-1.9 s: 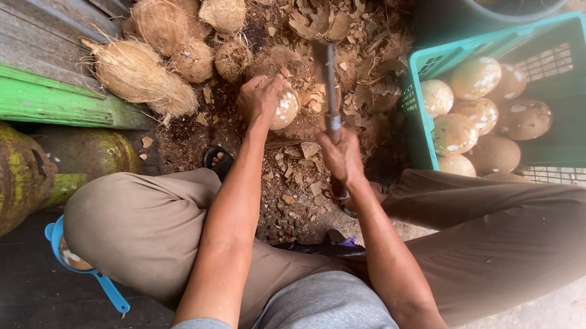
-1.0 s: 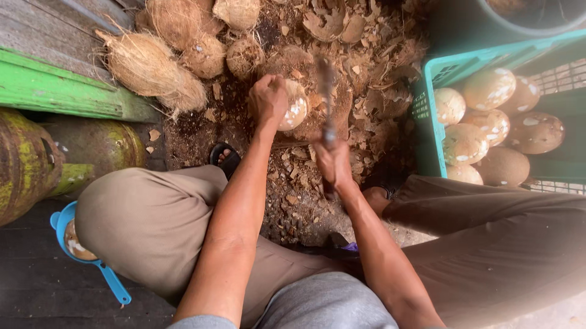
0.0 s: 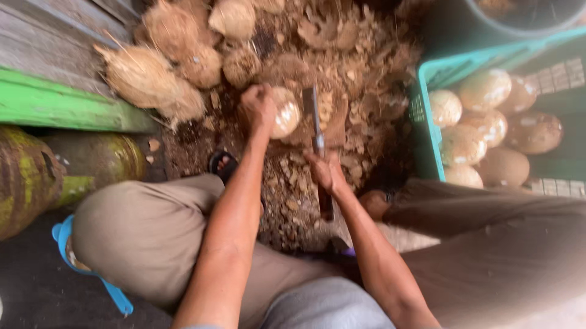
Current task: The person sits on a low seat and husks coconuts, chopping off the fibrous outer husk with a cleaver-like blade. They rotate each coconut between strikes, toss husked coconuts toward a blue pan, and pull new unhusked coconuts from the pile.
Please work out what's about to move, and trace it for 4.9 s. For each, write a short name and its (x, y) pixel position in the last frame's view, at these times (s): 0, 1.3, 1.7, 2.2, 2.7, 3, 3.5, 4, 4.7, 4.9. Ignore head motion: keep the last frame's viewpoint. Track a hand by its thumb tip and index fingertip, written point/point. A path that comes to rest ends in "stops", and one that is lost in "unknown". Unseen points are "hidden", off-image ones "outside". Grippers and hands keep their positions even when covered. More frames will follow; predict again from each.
partly shelled coconut: (278, 113) (281, 103) (281, 98) (284, 98) (283, 96) (281, 91) (283, 93) (285, 96) (283, 88) (279, 87)
metal cleaver with wooden handle: (319, 140) (335, 105) (322, 108) (326, 109) (335, 111) (333, 92) (321, 109) (345, 91) (322, 120) (326, 113)
left hand: (263, 82)/(270, 92) (268, 71)/(271, 89) (265, 69)/(270, 88) (269, 69)/(274, 90) (292, 71)/(275, 71) (278, 67)/(269, 67) (281, 65)/(274, 68) (283, 72)/(273, 73) (287, 64)/(273, 65) (289, 64)/(268, 61)
right hand: (306, 151)/(310, 163) (322, 132)/(331, 147) (313, 132)/(324, 147) (318, 132)/(316, 137) (322, 126)/(328, 130) (318, 113)/(329, 131) (315, 126)/(318, 138) (320, 119)/(323, 132) (308, 138)/(315, 145) (314, 126)/(321, 134)

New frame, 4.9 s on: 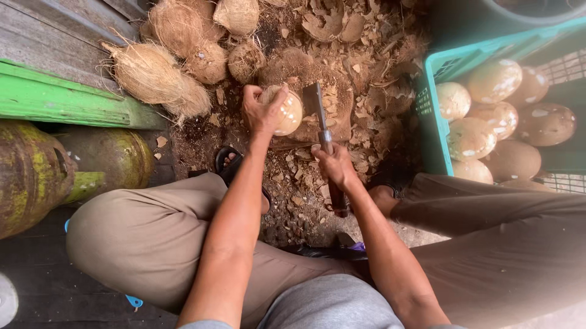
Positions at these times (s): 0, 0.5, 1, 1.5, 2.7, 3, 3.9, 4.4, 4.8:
partly shelled coconut: (280, 111) (281, 104) (283, 105) (288, 108) (284, 104) (286, 103) (284, 101) (287, 103) (292, 103)
metal cleaver with wooden handle: (325, 135) (344, 99) (344, 96) (321, 129) (327, 120) (334, 104) (336, 116) (333, 124) (330, 130)
left hand: (290, 91)/(269, 87) (271, 77)/(273, 84) (274, 79)/(278, 88) (277, 83)/(282, 93) (278, 77)/(275, 83) (279, 82)/(274, 86) (281, 76)/(273, 84) (276, 74)/(272, 84) (278, 77)/(274, 91)
right hand: (314, 148)/(320, 155) (330, 124)/(336, 134) (322, 124)/(330, 142) (315, 139)/(324, 153) (317, 136)/(325, 150) (322, 129)/(328, 146) (323, 131)/(328, 141) (326, 137)/(329, 147) (322, 145)/(327, 156)

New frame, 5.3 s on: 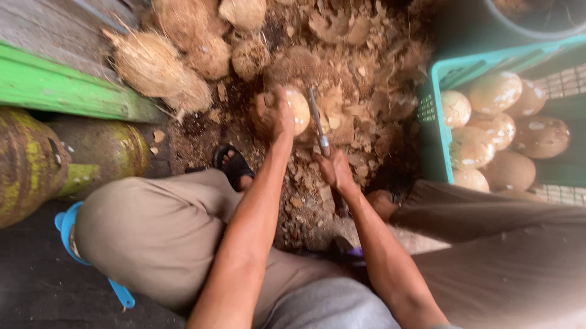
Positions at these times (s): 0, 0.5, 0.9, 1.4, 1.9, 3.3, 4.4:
metal cleaver with wooden handle: (323, 139) (333, 117) (346, 113) (352, 112) (327, 136) (346, 107) (332, 134)
left hand: (278, 90)/(272, 101) (287, 86)/(280, 94) (285, 89)/(275, 92) (282, 91)/(275, 93) (284, 92)/(253, 101) (280, 85)/(286, 97) (276, 85)/(281, 93)
right hand: (312, 153)/(318, 166) (321, 140)/(323, 152) (328, 137)/(331, 151) (328, 138)/(333, 153) (318, 154)/(323, 153) (328, 130)/(333, 149) (320, 142)/(324, 152)

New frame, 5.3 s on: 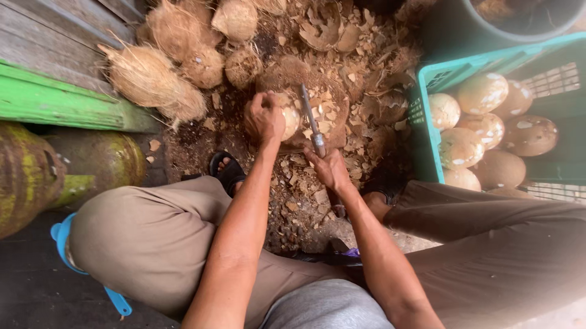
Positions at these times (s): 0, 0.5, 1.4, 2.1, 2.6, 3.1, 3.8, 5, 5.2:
metal cleaver with wooden handle: (317, 138) (312, 146) (312, 130) (313, 142) (323, 134) (333, 112) (353, 124) (318, 138) (335, 119)
left hand: (269, 94)/(270, 102) (277, 86)/(273, 95) (271, 94)/(268, 109) (279, 93)/(271, 105) (287, 99)/(269, 98) (282, 98)/(267, 99) (281, 98)/(263, 96) (275, 100)/(273, 106) (277, 103)/(276, 108)
right hand: (307, 149)/(311, 159) (301, 157)/(298, 165) (306, 149)/(312, 162) (303, 150)/(308, 161) (316, 155)/(317, 155) (313, 141)/(319, 153) (339, 136)/(339, 145) (310, 151)/(318, 166) (318, 149)/(326, 163)

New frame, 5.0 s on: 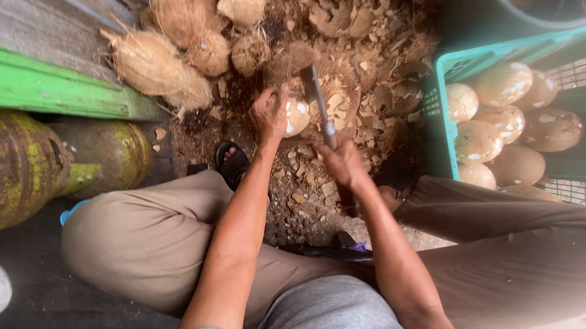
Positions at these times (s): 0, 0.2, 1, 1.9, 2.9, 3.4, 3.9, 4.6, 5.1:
partly shelled coconut: (287, 112) (290, 114) (291, 110) (288, 107) (287, 108) (291, 111) (288, 110) (287, 96) (293, 96)
metal cleaver with wooden handle: (328, 126) (347, 106) (324, 130) (331, 129) (328, 129) (326, 129) (342, 113) (321, 118) (337, 114)
left hand: (284, 86)/(282, 92) (286, 90)/(285, 94) (278, 88)/(277, 101) (299, 89)/(279, 83) (283, 83)/(279, 91) (285, 83)/(281, 90) (286, 84)/(281, 88) (265, 75)/(269, 90) (271, 79)/(264, 93)
right hand: (319, 141)/(327, 156) (328, 138)/(335, 152) (319, 144)/(324, 158) (320, 144)/(329, 156) (316, 144)/(325, 156) (317, 139)/(322, 153) (323, 136)/(323, 141) (319, 138)/(322, 148) (328, 138)/(331, 149)

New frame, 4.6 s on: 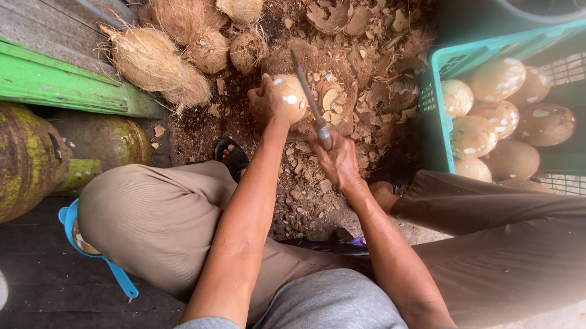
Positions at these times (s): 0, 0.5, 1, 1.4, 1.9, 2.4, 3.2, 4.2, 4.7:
metal cleaver with wooden handle: (318, 119) (334, 116) (333, 113) (330, 111) (309, 128) (340, 118) (318, 133) (333, 111) (337, 103)
right hand: (316, 139)/(319, 149) (325, 139)/(328, 149) (324, 134)/(329, 146) (318, 133)/(329, 150) (310, 141)/(315, 154) (324, 136)/(328, 148) (309, 145)/(307, 148) (322, 129)/(327, 134) (321, 128)/(326, 141)

